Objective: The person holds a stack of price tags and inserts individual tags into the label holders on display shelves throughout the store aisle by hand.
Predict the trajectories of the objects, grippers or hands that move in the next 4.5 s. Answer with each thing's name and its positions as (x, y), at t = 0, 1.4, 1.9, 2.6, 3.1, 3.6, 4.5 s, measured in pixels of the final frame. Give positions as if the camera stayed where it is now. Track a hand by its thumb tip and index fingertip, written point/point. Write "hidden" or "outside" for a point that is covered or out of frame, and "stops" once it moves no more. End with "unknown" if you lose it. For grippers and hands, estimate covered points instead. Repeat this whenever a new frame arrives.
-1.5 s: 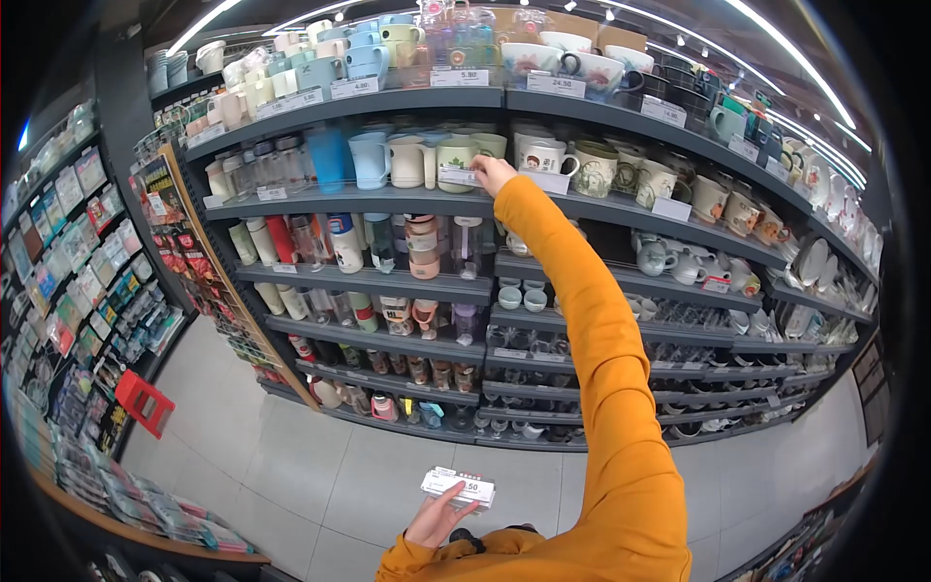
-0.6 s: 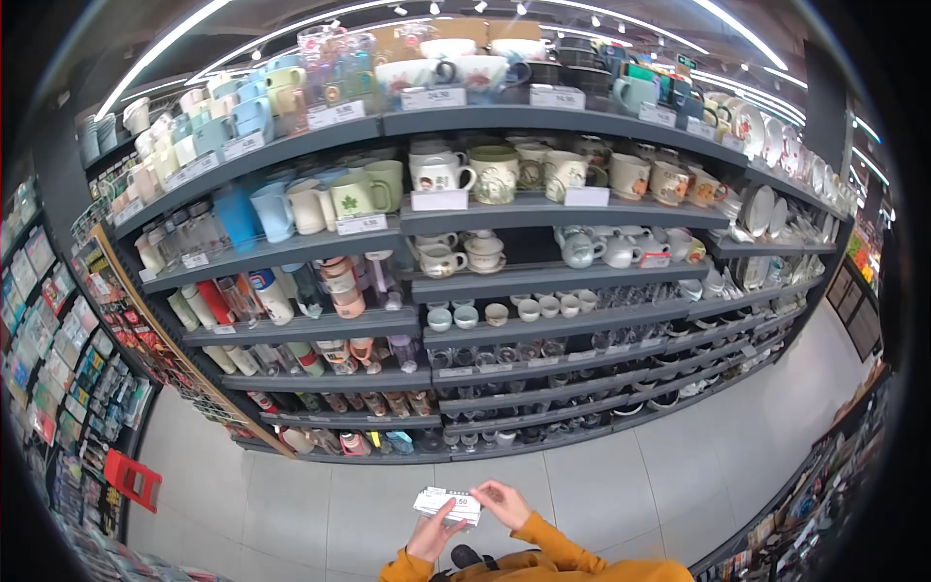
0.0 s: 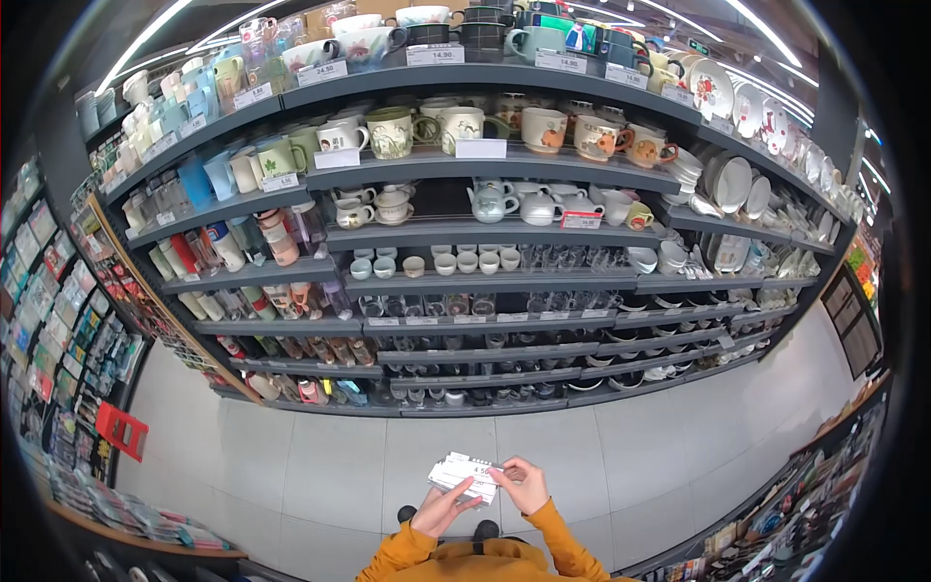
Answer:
stack of price tags: (463, 477) (514, 478) (521, 472) (575, 442) (672, 374) (752, 358) (785, 338)
4.50 price tag: (470, 469) (596, 360) (564, 423) (612, 418) (695, 380) (775, 364) (820, 291)
6.50 price tag: hidden (516, 477) (529, 480) (583, 451) (676, 383) (755, 366) (787, 342)
left hand: (468, 481)/(473, 471) (518, 477)/(522, 467) (527, 468)/(533, 464) (592, 435)/(587, 433) (686, 372)/(683, 378) (763, 357)/(761, 360) (789, 330)/(787, 339)
right hand: (493, 473)/(501, 474) (618, 381)/(611, 372) (583, 436)/(576, 435) (627, 430)/(623, 433) (704, 392)/(699, 395) (779, 368)/(778, 369) (823, 294)/(822, 293)

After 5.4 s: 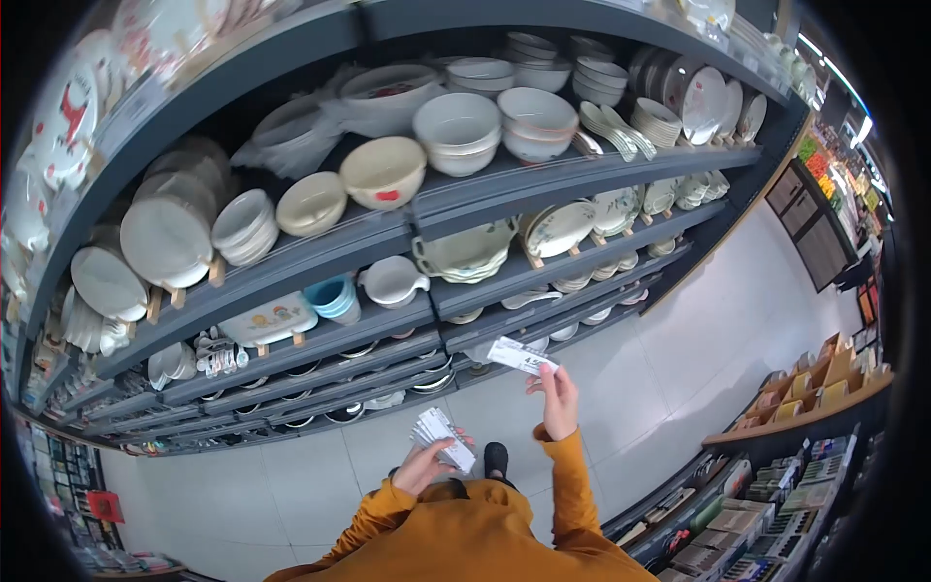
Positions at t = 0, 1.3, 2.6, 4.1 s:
stack of price tags: (444, 439) (526, 401) outside (184, 562)
4.50 price tag: (522, 358) (606, 162) hidden hidden
6.50 price tag: (452, 447) (536, 404) outside (168, 546)
left hand: (451, 441)/(462, 432) (535, 399)/(536, 387) outside (181, 562)/(185, 554)
right hand: (544, 367)/(535, 365) (632, 154)/(623, 145) outside (175, 555)/(177, 551)

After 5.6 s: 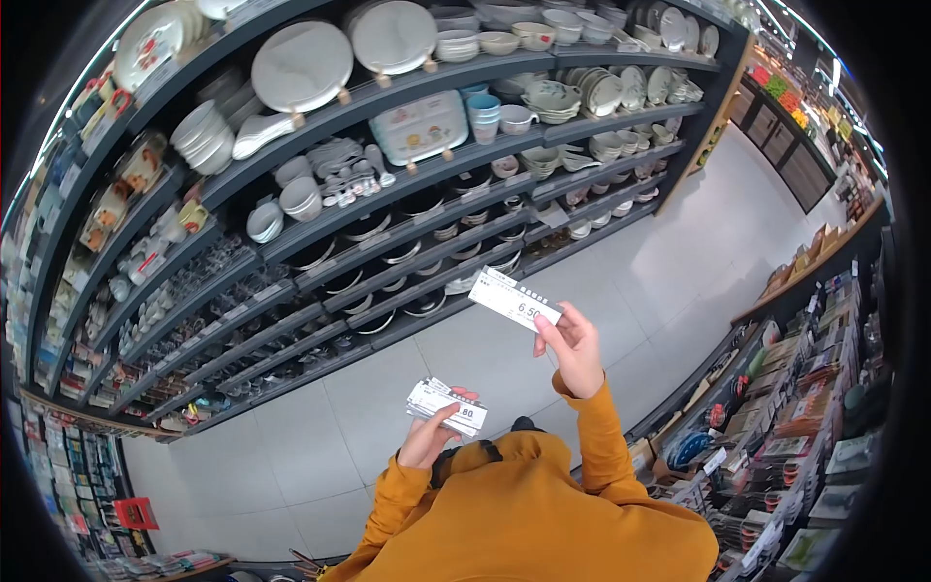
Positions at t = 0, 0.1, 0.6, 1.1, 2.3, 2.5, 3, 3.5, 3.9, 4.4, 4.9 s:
stack of price tags: (445, 407) (483, 396) (583, 338) (621, 240) (648, 170) (648, 169) (649, 166) (621, 177) (555, 201) (535, 200) (528, 202)
6.50 price tag: (515, 300) (551, 285) (648, 241) (665, 166) (624, 121) (627, 123) (629, 128) (569, 57) (519, 38) (509, 38) (504, 37)
4.80 price tag: (449, 409) (487, 399) (587, 341) (623, 242) (649, 170) (650, 169) (651, 166) (623, 177) (558, 201) (537, 200) (530, 202)
left hand: (453, 407)/(459, 393) (493, 390)/(500, 383) (594, 332)/(595, 334) (628, 235)/(630, 240) (648, 166)/(646, 166) unknown
right hand: (540, 321)/(532, 318) (578, 304)/(570, 301) (673, 248)/(667, 250) (690, 168)/(678, 173) (640, 115)/(636, 115) (643, 115)/(639, 116) (643, 123)/(640, 121) (592, 49)/(582, 45) (542, 29)/(530, 29) (528, 29)/(520, 31) (525, 30)/(515, 31)

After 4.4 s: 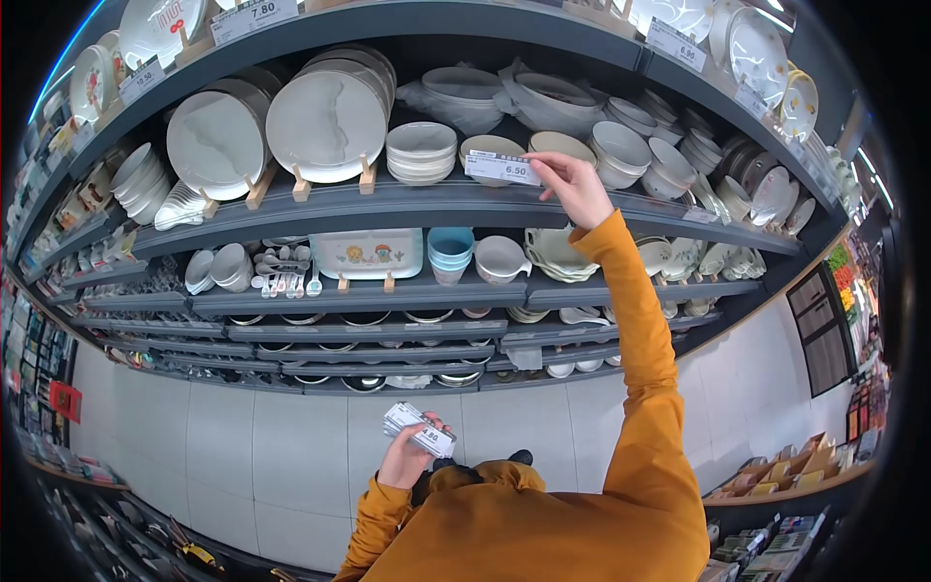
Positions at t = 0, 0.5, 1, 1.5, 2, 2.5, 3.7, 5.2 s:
stack of price tags: (419, 431) (411, 428) (426, 424) (431, 428) (443, 434) (464, 459) (448, 569) (178, 531)
6.50 price tag: (503, 167) (499, 162) (500, 172) (503, 189) (509, 193) stops
4.80 price tag: (422, 432) (414, 429) (431, 426) (436, 430) (450, 434) (472, 457) (431, 535) (135, 458)
left hand: (420, 428)/(432, 418) (411, 425)/(423, 415) (427, 422)/(439, 412) (434, 426)/(445, 416) (451, 438)/(459, 424) (476, 457)/(477, 441) (457, 570)/(445, 545) (178, 531)/(180, 521)
right hand: (536, 165)/(525, 160) (532, 163)/(519, 157) (534, 169)/(521, 164) (535, 182)/(525, 178) (539, 280)/(536, 264) (522, 241)/(529, 205) (472, 524)/(475, 519) (146, 452)/(152, 459)

